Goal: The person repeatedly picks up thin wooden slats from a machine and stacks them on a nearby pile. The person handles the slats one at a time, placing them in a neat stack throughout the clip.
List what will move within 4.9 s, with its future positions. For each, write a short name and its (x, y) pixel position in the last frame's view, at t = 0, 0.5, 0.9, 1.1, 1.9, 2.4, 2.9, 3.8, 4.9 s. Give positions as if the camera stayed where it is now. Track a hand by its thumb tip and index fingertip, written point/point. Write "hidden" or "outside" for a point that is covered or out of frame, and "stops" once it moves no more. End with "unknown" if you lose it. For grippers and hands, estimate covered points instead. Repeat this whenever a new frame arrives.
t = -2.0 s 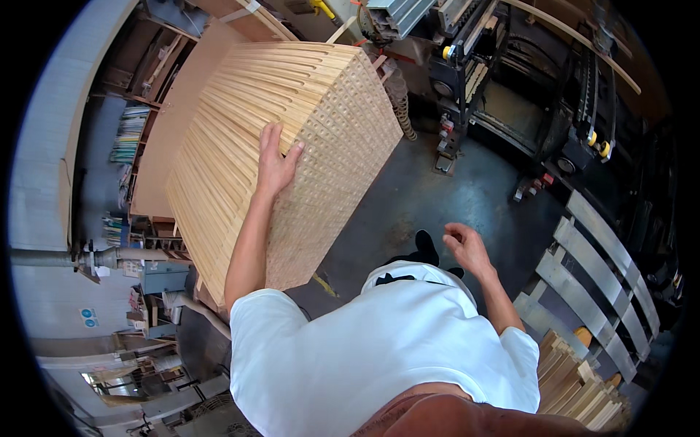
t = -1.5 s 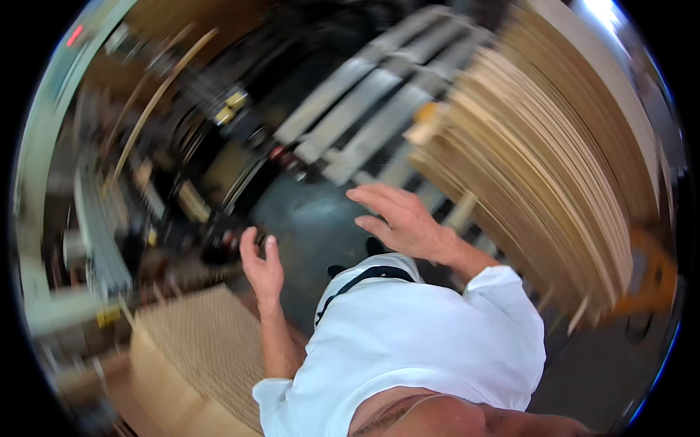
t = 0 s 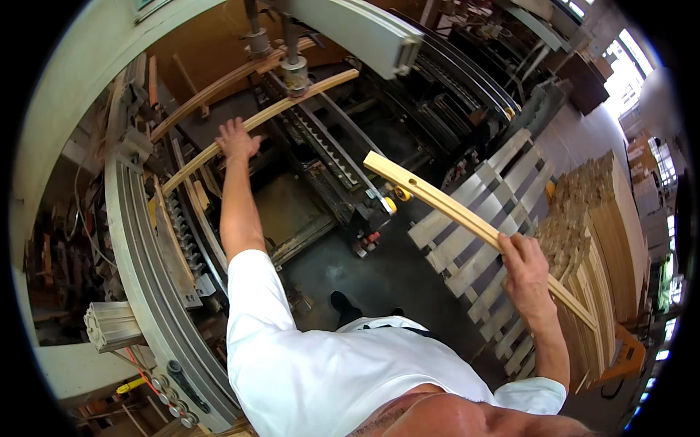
thin grooved wooden slat: (254, 121) (309, 221) (340, 271) (344, 287) (340, 354) outside outside hidden hidden
thin grooved wooden slat: (494, 237) (343, 143) (272, 133) (258, 120) (252, 122) (234, 128) (246, 112) stops
left hand: (257, 139)/(235, 119) (326, 221)/(314, 216) (350, 280)/(337, 273) (356, 292)/(341, 286) (361, 393)/(341, 394) outside outside outside (409, 299)/(400, 290)
right hand: (511, 257)/(503, 232) (331, 160)/(306, 148) (247, 145)/(237, 144) (242, 131)/(236, 128) (232, 135)/(226, 135) (209, 162)/(202, 153) (313, 392)/(307, 394) (445, 374)/(441, 371) (608, 302)/(612, 294)

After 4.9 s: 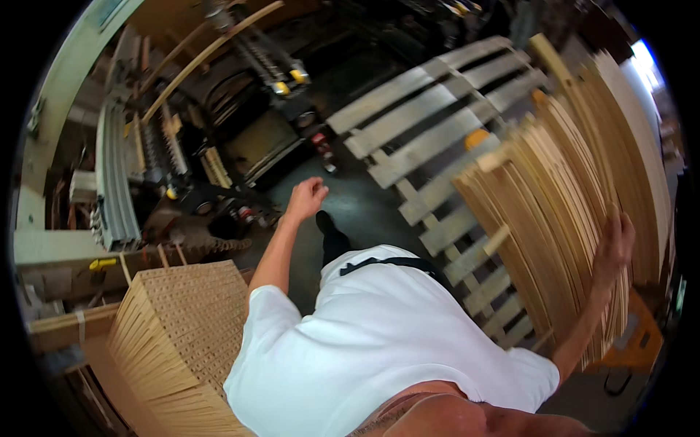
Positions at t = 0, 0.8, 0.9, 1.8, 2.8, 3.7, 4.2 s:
thin grooved wooden slat: (205, 55) (214, 63) (212, 68) (230, 169) (200, 197) (209, 434) (181, 396)
thin grooved wooden slat: (607, 180) (304, 80) (297, 78) (207, 60) (203, 57) stops
left hand: (325, 188)/(320, 180) (214, 68)/(204, 61) (214, 70)/(204, 65) (243, 159)/(234, 159) (205, 218)/(195, 222) (193, 430)/(207, 434) (163, 396)/(176, 403)
right hand: (610, 223)/(614, 207) (322, 90)/(309, 72) (314, 86)/(302, 70) (204, 66)/(202, 66) (198, 66)/(196, 66) (198, 246)/(188, 247) (267, 259)/(259, 252)

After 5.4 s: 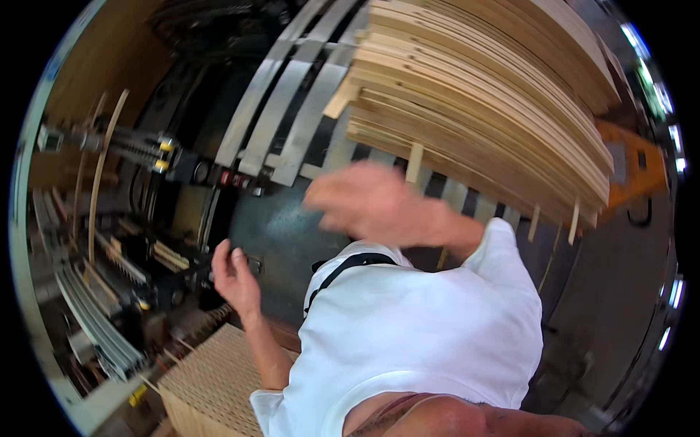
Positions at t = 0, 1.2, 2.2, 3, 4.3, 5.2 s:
thin grooved wooden slat: (100, 169) (100, 169) (148, 230) (140, 260) outside hidden
thin grooved wooden slat: hidden (250, 81) (109, 172) (103, 172) stops
left hand: (234, 254)/(224, 245) (121, 184)/(111, 186) (163, 221)/(158, 221) (158, 263)/(154, 269) outside (126, 392)/(116, 389)
right hand: (336, 220)/(321, 203) (263, 90)/(228, 75) (114, 181)/(108, 188) (105, 186)/(104, 183) (182, 308)/(178, 311) (248, 266)/(223, 254)

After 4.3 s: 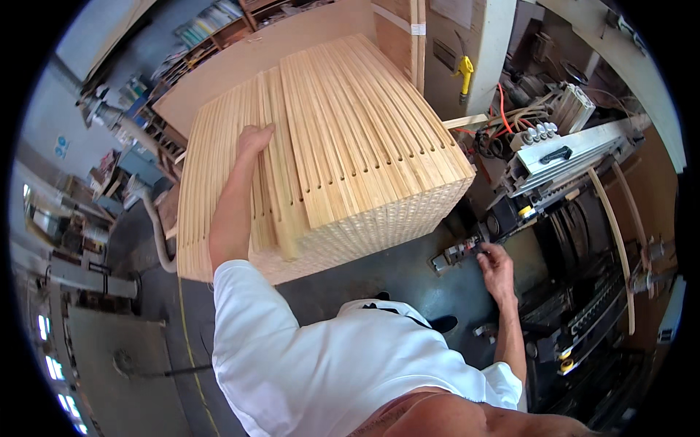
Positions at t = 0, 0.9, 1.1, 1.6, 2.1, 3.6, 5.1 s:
thin grooved wooden slat: (621, 246) (621, 246) (621, 246) (621, 246) (621, 246) (543, 307) (371, 251)
thin grooved wooden slat: hidden hidden hidden outside outside (618, 253) (621, 247)
left hand: (272, 125)/(262, 136) (521, 187)/(535, 164) (533, 369)/(550, 368) (516, 368)/(526, 362) (584, 267)/(592, 256) (532, 327)/(537, 317) (315, 277)/(312, 256)
right hand: (482, 257)/(485, 247) (439, 436)/outside outside outside outside (612, 245)/(614, 239) (586, 240)/(588, 229)

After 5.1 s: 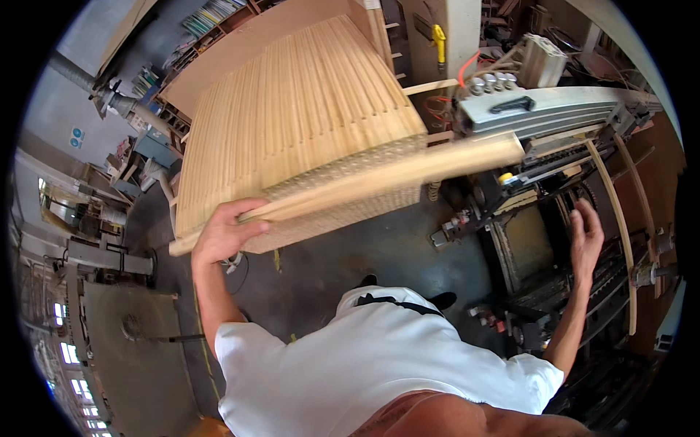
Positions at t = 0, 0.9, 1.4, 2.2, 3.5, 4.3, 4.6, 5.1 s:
thin grooved wooden slat: (312, 199) (260, 113) (241, 148) hidden hidden hidden hidden hidden
thin grooved wooden slat: (623, 229) (623, 229) (623, 229) (623, 229) (623, 229) (534, 278) (519, 292) (502, 279)
thin grooved wooden slat: hidden hidden hidden hidden outside (603, 306) (608, 250) (619, 235)
left hand: (268, 224)/(268, 207) (266, 89)/(260, 96) (278, 193)/(275, 158) (392, 336)/(408, 335) (579, 262)/(592, 250) (532, 304)/(541, 296) (512, 303)/(521, 294) (491, 289)/(500, 273)
right hand: (574, 210)/(578, 199) (390, 293)/(397, 289) (375, 299)/(379, 292) outside outside (604, 293)/(608, 283) (605, 233)/(607, 223) (614, 220)/(616, 216)

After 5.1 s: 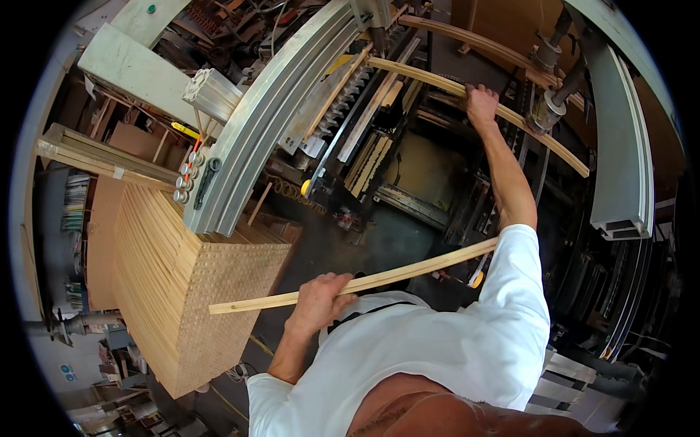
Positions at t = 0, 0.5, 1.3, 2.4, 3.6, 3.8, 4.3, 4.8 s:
thin grooved wooden slat: (355, 285) (342, 291) (140, 335) (151, 306) hidden hidden hidden hidden
thin grooved wooden slat: hidden hidden hidden hidden outside outside outside (479, 372)
left hand: (354, 299)/(351, 280) (322, 310)/(318, 292) (173, 388)/(168, 379) (159, 299)/(149, 286) (351, 401)/(369, 388) (358, 376)/(373, 358) (453, 187)/(453, 157) (482, 126)/(485, 101)
right hand: (469, 95)/(469, 89) (465, 92)/(464, 87) (404, 102)/(409, 88) (322, 357)/(326, 348) outside outside outside (458, 407)/(480, 395)

